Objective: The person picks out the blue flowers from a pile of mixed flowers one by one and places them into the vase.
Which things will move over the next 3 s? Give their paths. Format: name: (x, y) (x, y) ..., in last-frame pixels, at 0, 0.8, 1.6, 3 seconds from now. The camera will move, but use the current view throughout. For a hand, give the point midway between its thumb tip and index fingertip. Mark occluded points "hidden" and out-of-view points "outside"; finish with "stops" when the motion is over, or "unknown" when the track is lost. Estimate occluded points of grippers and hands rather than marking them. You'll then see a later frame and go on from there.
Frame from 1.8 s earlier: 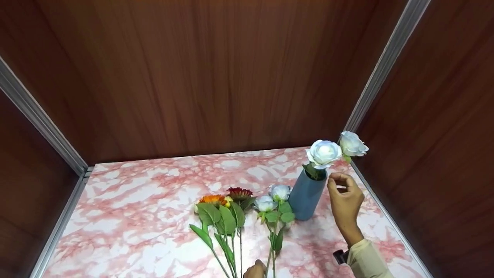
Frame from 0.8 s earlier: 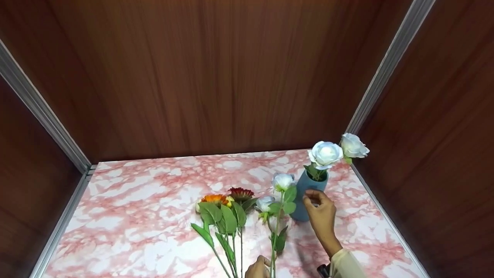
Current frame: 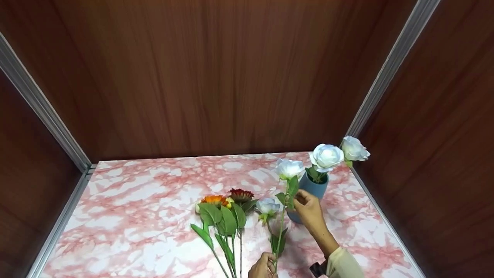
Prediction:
light blue rose: (290, 170) (298, 169) (329, 161) (419, 165)
right hand: (292, 193) (295, 195) (319, 186) (382, 173)

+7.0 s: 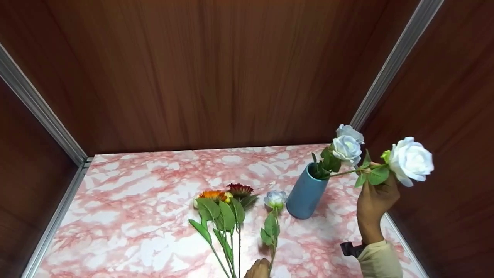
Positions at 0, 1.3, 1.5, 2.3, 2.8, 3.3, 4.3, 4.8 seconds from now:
light blue rose: (410, 161) (373, 160) (371, 160) (364, 162) (361, 165) stops
light blue rose: (276, 200) (277, 194) (277, 193) (279, 186) (279, 182) (281, 179) (290, 175) (294, 173)
left hand: (277, 270) (277, 267) (277, 267) (276, 265) (275, 263) (275, 261) (277, 257) (279, 255)
right hand: (371, 164) (347, 166) (345, 166) (340, 169) (337, 172) (338, 175) (289, 199) (293, 198)

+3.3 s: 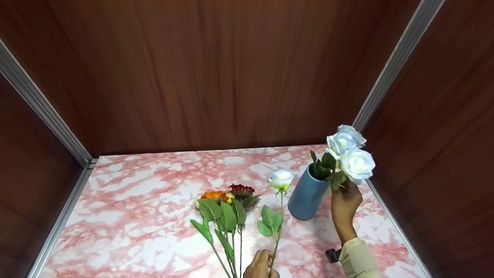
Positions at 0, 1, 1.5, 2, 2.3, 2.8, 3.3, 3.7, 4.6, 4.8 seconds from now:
light blue rose: (282, 180) (291, 175) (295, 174) (315, 158) (325, 150) (342, 141) (382, 138) (409, 138) (436, 148) (440, 149)
right hand: (338, 175) (290, 199) (293, 198) (310, 185) (317, 178) (330, 171) (357, 164) (371, 159) (388, 158) (390, 159)

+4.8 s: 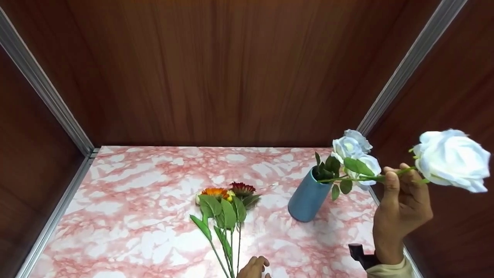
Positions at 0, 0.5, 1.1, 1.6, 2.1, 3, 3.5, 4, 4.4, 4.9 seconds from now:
light blue rose: (451, 161) (425, 161) (374, 165) (371, 161) (375, 158) (393, 150) (372, 155) (371, 169) (369, 180) (363, 185)
left hand: (272, 268) (265, 268) stops
right hand: (399, 167) (383, 170) (352, 173) (349, 173) (352, 171) (364, 165) (350, 167) (354, 172) (357, 176) (352, 177)

